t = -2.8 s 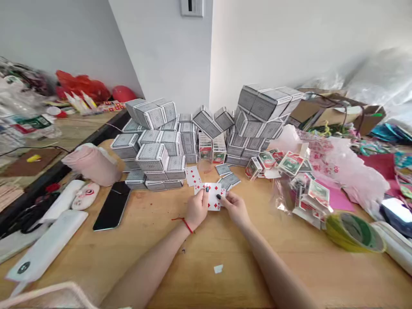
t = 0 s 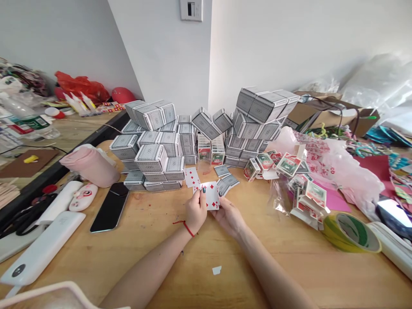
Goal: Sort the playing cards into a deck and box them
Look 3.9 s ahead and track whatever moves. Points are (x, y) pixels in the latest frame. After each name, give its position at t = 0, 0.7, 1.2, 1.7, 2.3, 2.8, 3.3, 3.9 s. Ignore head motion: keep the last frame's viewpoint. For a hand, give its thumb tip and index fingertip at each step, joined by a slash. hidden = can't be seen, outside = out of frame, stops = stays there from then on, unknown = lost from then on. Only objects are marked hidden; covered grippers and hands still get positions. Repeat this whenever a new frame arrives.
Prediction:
red diamond playing cards with grey patterned backs: (210, 196) (213, 201) (205, 202) (210, 198) (213, 199) (214, 201) (214, 203) (214, 207)
left hand: (204, 193)/(205, 202) (212, 193)/(210, 202) (214, 196)/(214, 195) (211, 193)/(211, 192) (207, 192)/(207, 189) (209, 193)/(209, 192) (209, 196)/(210, 193) (207, 197)/(210, 198)
right hand: (219, 196)/(213, 197) (219, 198)/(215, 205) (212, 205)/(208, 203) (215, 201)/(213, 200) (218, 196)/(217, 192) (222, 195)/(220, 195) (221, 197)/(219, 193) (221, 199)/(220, 199)

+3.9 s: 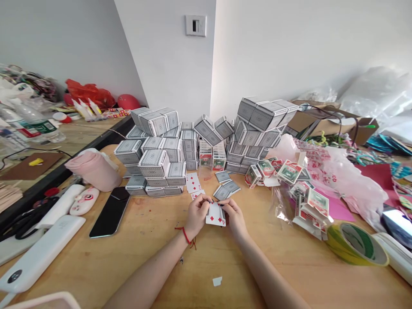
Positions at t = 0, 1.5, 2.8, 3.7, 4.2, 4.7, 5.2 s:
red diamond playing cards with grey patterned backs: (216, 214) (214, 214) (212, 202) (216, 207) (215, 210) (213, 209) (212, 214)

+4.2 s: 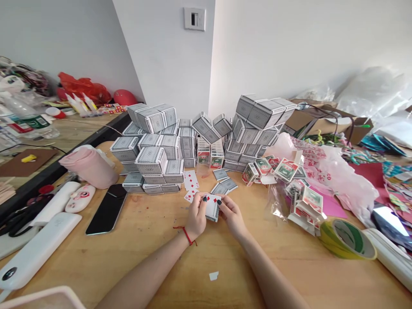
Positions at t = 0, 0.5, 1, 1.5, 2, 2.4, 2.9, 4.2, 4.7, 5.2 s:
left hand: (206, 201)/(210, 198) (204, 200)/(208, 197) (205, 202)/(207, 202) (206, 198)/(208, 202) (208, 205)/(210, 208) (211, 201)/(207, 206) (209, 198)/(206, 206) (211, 201)/(214, 198) (203, 194)/(206, 199) (207, 200)/(213, 196)
right hand: (219, 202)/(214, 198) (218, 202)/(213, 198) (216, 206)/(215, 207) (215, 206)/(213, 204) (214, 208)/(208, 212) (213, 206)/(207, 212) (214, 210)/(207, 211) (214, 206)/(208, 200) (215, 207)/(208, 201) (216, 203)/(210, 200)

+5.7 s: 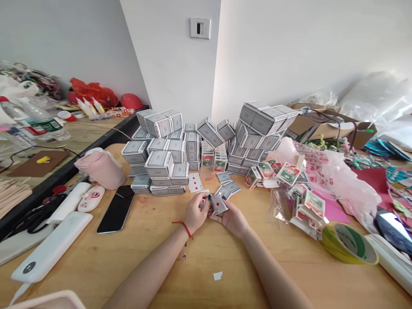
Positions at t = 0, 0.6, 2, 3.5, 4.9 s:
left hand: (209, 200)/(212, 197) (208, 201)/(210, 199) (214, 209)/(214, 207) (212, 213)/(214, 197) (209, 213)/(214, 194)
right hand: (223, 200)/(213, 200) (223, 196)/(214, 198) (222, 196)/(222, 191) (215, 204)/(217, 196) (216, 204)/(225, 197)

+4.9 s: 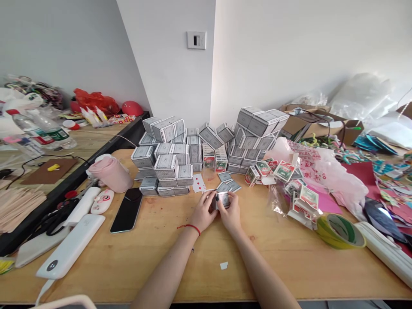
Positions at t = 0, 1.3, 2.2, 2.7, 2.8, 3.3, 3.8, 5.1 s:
left hand: (213, 209)/(217, 191) (218, 210)/(218, 194) (213, 200)/(212, 190) (214, 202)/(216, 196) (215, 205)/(215, 195) (221, 216)/(217, 198) (214, 213)/(214, 195) (214, 215)/(216, 201)
right hand: (219, 201)/(227, 194) (221, 201)/(223, 196) (217, 210)/(226, 193) (219, 203)/(221, 193) (219, 204)/(220, 193) (223, 210)/(220, 195) (223, 203)/(217, 198) (222, 205)/(220, 209)

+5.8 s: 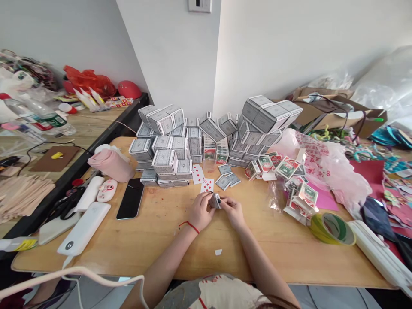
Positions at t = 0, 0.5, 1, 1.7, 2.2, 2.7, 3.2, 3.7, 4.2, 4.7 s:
right hand: (220, 202)/(220, 206) (223, 201)/(218, 203) (219, 206)/(218, 196) (219, 205)/(218, 195) (218, 206)/(221, 197) (218, 203)/(222, 199) (219, 201)/(222, 193) (220, 201)/(219, 198) (222, 201)/(222, 196) (222, 202)/(221, 203)

